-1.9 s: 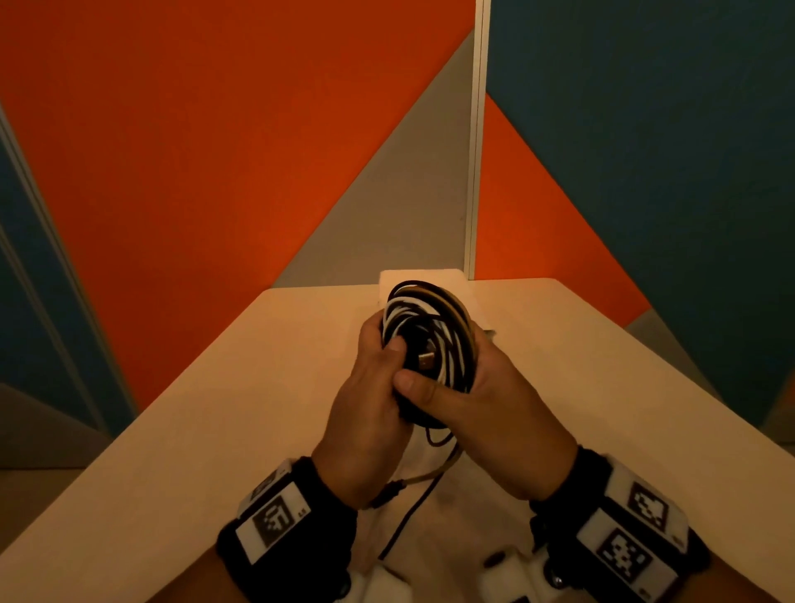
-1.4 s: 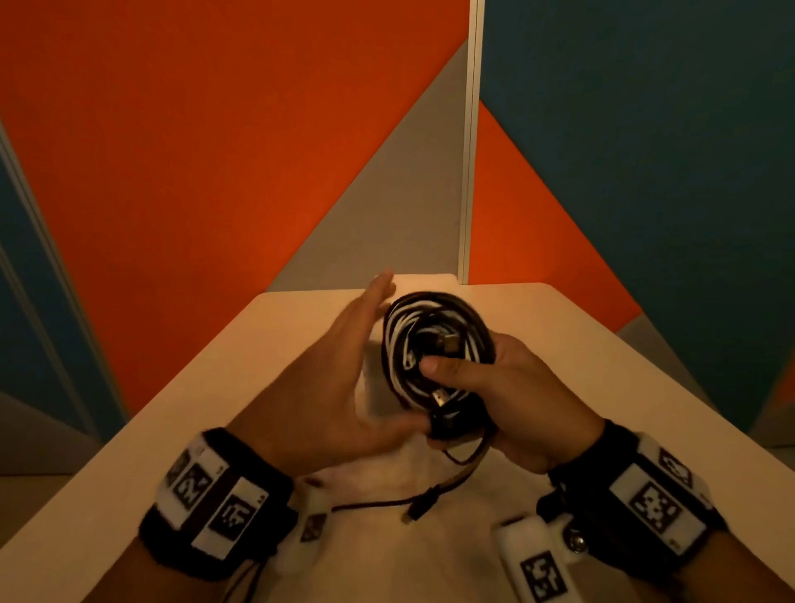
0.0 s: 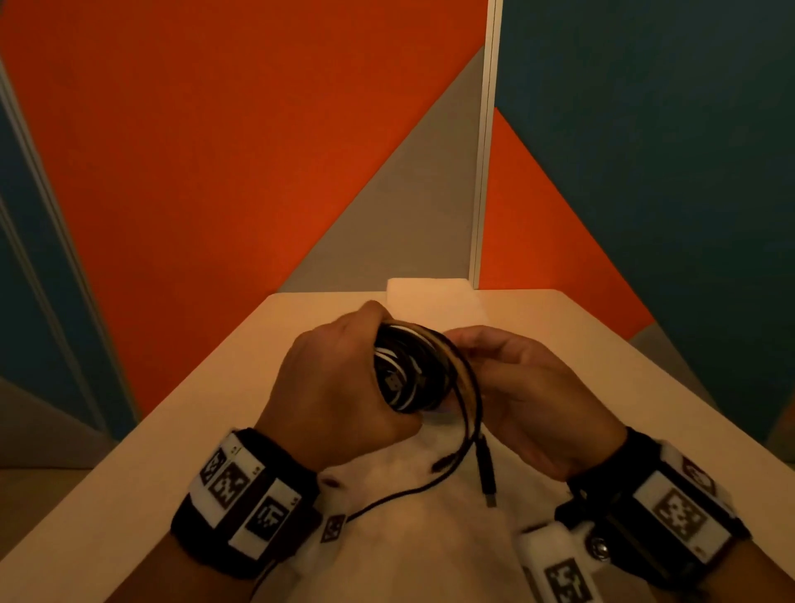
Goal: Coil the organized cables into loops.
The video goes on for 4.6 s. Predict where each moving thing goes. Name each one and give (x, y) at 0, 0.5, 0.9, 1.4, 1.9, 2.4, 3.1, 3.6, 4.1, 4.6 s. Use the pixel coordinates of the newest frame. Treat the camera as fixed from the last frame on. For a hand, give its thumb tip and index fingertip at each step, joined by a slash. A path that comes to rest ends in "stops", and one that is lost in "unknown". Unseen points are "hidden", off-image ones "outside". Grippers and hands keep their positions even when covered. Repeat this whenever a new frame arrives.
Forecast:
bundle of black, white and tan cables: (412, 368) (406, 359) (380, 343) (377, 343) (369, 335) (386, 352) (396, 366) (398, 363) (392, 360) (377, 355)
left hand: (428, 417)/(399, 344) (440, 410)/(395, 340) (401, 387)/(359, 325) (400, 390)/(359, 326) (404, 380)/(358, 317) (404, 403)/(369, 337) (434, 387)/(424, 354) (441, 359)/(438, 373) (439, 349)/(429, 358) (412, 351)/(405, 344)
right hand: (452, 370)/(433, 346) (456, 341)/(416, 363) (451, 345)/(432, 376) (447, 380)/(414, 373) (456, 375)/(408, 368) (446, 348)/(433, 386) (441, 354)/(446, 402) (442, 350)/(431, 411) (422, 388)/(409, 430) (415, 384)/(404, 438)

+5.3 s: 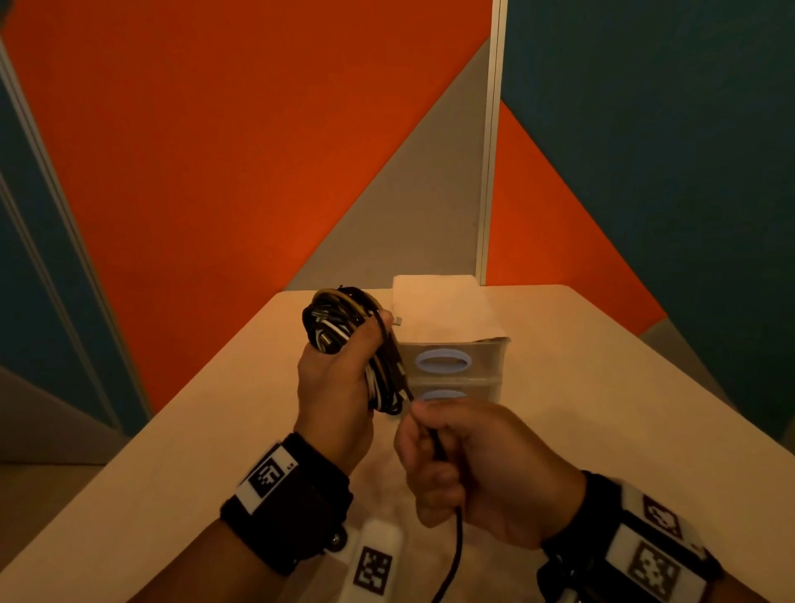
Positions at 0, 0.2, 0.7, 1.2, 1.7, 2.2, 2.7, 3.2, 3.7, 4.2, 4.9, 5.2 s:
bundle of black, white and tan cables: (356, 343) (346, 337) (361, 347) (440, 381) (459, 389) (467, 444) (369, 342) (378, 341) (386, 345) (395, 358) (440, 379) (453, 366)
left hand: (378, 315)/(375, 314) (367, 308)/(369, 312) (397, 315)/(388, 313) (471, 382)/(477, 360) (463, 524)/(438, 280) (471, 434)/(479, 391) (392, 394)/(371, 327) (407, 332)/(408, 328) (421, 346)/(411, 321) (412, 355)/(432, 354) (462, 389)/(470, 367) (487, 407)/(464, 338)
right hand: (410, 404)/(415, 458) (448, 361)/(464, 399) (402, 431)/(412, 496) (405, 437)/(407, 353) (438, 425)/(419, 407) (428, 480)/(401, 445) (462, 356)/(452, 385) (417, 388)/(425, 440) (415, 414)/(402, 449) (428, 433)/(425, 422) (399, 423)/(410, 336) (406, 447)/(417, 336)

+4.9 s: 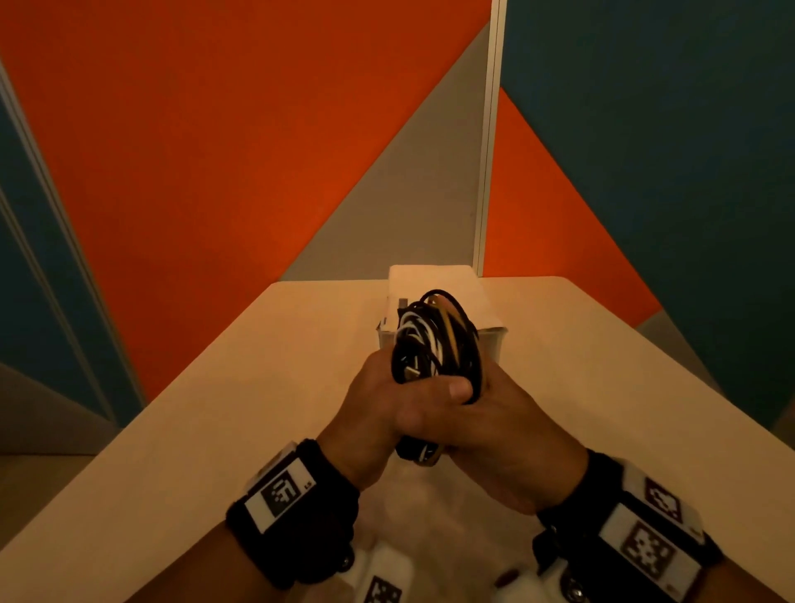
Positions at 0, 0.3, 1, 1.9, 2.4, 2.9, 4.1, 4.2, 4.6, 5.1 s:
bundle of black, white and tan cables: (435, 367) (449, 354) (470, 373) (468, 386) (463, 389) (460, 396) (460, 391) (456, 397) (461, 390) (465, 390)
left hand: (458, 377)/(466, 355) (483, 395)/(460, 327) (430, 331)/(449, 299) (428, 367)/(435, 350) (435, 367)/(423, 341) (433, 405)/(434, 390) (442, 372)/(444, 364) (437, 374)/(433, 361) (428, 353)/(399, 327) (411, 336)/(427, 316)
right hand: (393, 411)/(405, 324) (400, 435)/(412, 324) (446, 376)/(413, 329) (454, 382)/(414, 363) (452, 389)/(408, 371) (448, 400)/(408, 379) (433, 368)/(399, 364) (426, 374)/(397, 372) (445, 369)/(402, 367) (448, 367)/(404, 365)

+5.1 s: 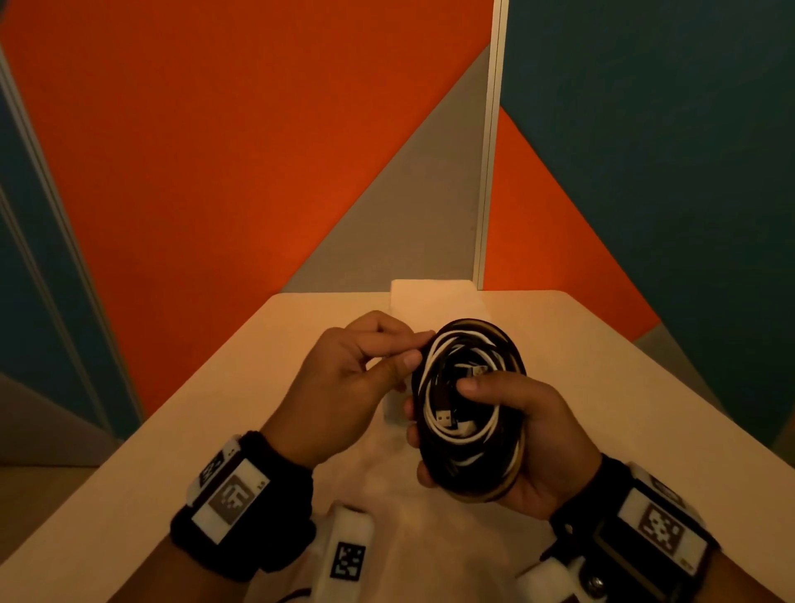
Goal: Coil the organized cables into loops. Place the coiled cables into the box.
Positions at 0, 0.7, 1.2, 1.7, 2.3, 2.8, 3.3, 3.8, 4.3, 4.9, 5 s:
bundle of black, white and tan cables: (468, 409) (485, 431) (486, 433) (484, 432) (482, 423) (495, 421) (484, 435) (486, 389) (490, 437) (502, 491) (512, 518)
clear plastic drawer with blue handle: hidden hidden hidden hidden hidden hidden hidden hidden (446, 397) (442, 428) (445, 443)
left hand: (415, 354)/(431, 334) (504, 514)/(502, 350) (494, 534)/(508, 345) (512, 544)/(514, 358) (508, 523)/(503, 349) (524, 530)/(535, 358) (481, 563)/(514, 352) (492, 410)/(491, 294) (478, 351)/(424, 301) stops
right hand: (452, 387)/(408, 383) (461, 439)/(426, 394) (457, 437)/(435, 416) (459, 411)/(418, 381) (451, 428)/(409, 396) unknown

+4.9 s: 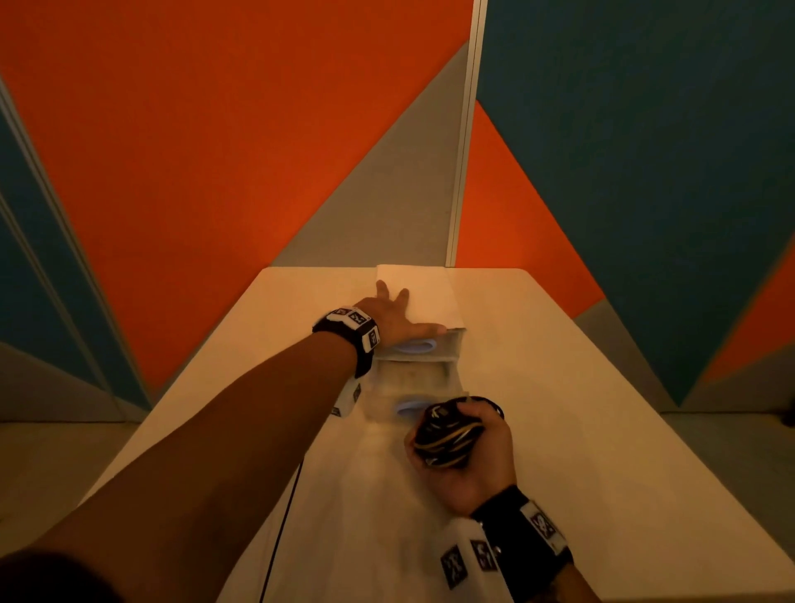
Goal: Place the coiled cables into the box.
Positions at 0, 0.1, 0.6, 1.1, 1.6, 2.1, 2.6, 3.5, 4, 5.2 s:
bundle of black, white and tan cables: (452, 431) (457, 448) (467, 508) (424, 366) (401, 386) (400, 390) (403, 391) (410, 397) (407, 391) (407, 389)
clear plastic drawer with blue handle: (414, 390) (416, 401) (418, 424) (411, 437) (411, 437) (411, 437) (406, 430) (415, 432) (412, 423) (415, 421)
left hand: (441, 332)/(403, 289) (440, 332)/(402, 290) (438, 332)/(403, 289) (412, 329)/(401, 287) (436, 332)/(403, 288) (409, 360)/(401, 289) (429, 355)/(404, 289) (432, 346)/(404, 290) stops
right hand: (449, 406)/(441, 408) (454, 420)/(440, 415) (460, 483)/(437, 462) (396, 366)/(404, 358) (373, 397)/(393, 377) (388, 391)/(407, 369) (384, 465)/(416, 383) (368, 465)/(391, 381) (381, 452)/(410, 367) (383, 429)/(414, 361)

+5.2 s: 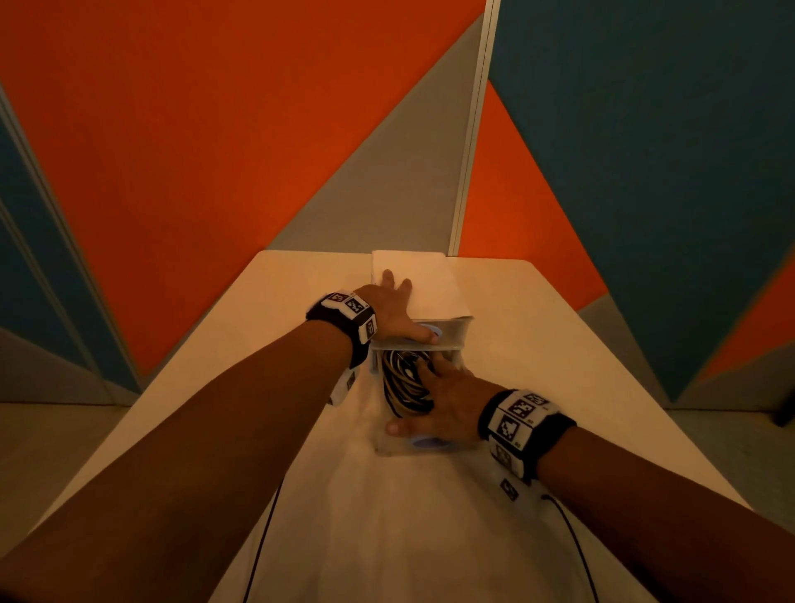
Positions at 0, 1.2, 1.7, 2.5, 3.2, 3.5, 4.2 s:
bundle of black, white and tan cables: (411, 383) (409, 372) (400, 366) (399, 363) (413, 359) (413, 359) hidden
clear plastic drawer with blue handle: (419, 416) (412, 397) (409, 387) (407, 378) (418, 376) (418, 372) (416, 361)
left hand: (435, 338)/(406, 278) (434, 335)/(406, 277) (436, 334)/(406, 279) (437, 334)/(405, 279) (437, 338)/(409, 266) (389, 370)/(392, 295) (386, 347)/(392, 296)
right hand: (386, 425)/(417, 353) (403, 407)/(413, 363) (405, 392)/(405, 366) (396, 384)/(393, 348) (449, 382)/(453, 294) (453, 373)/(453, 293) (467, 340)/(454, 294)

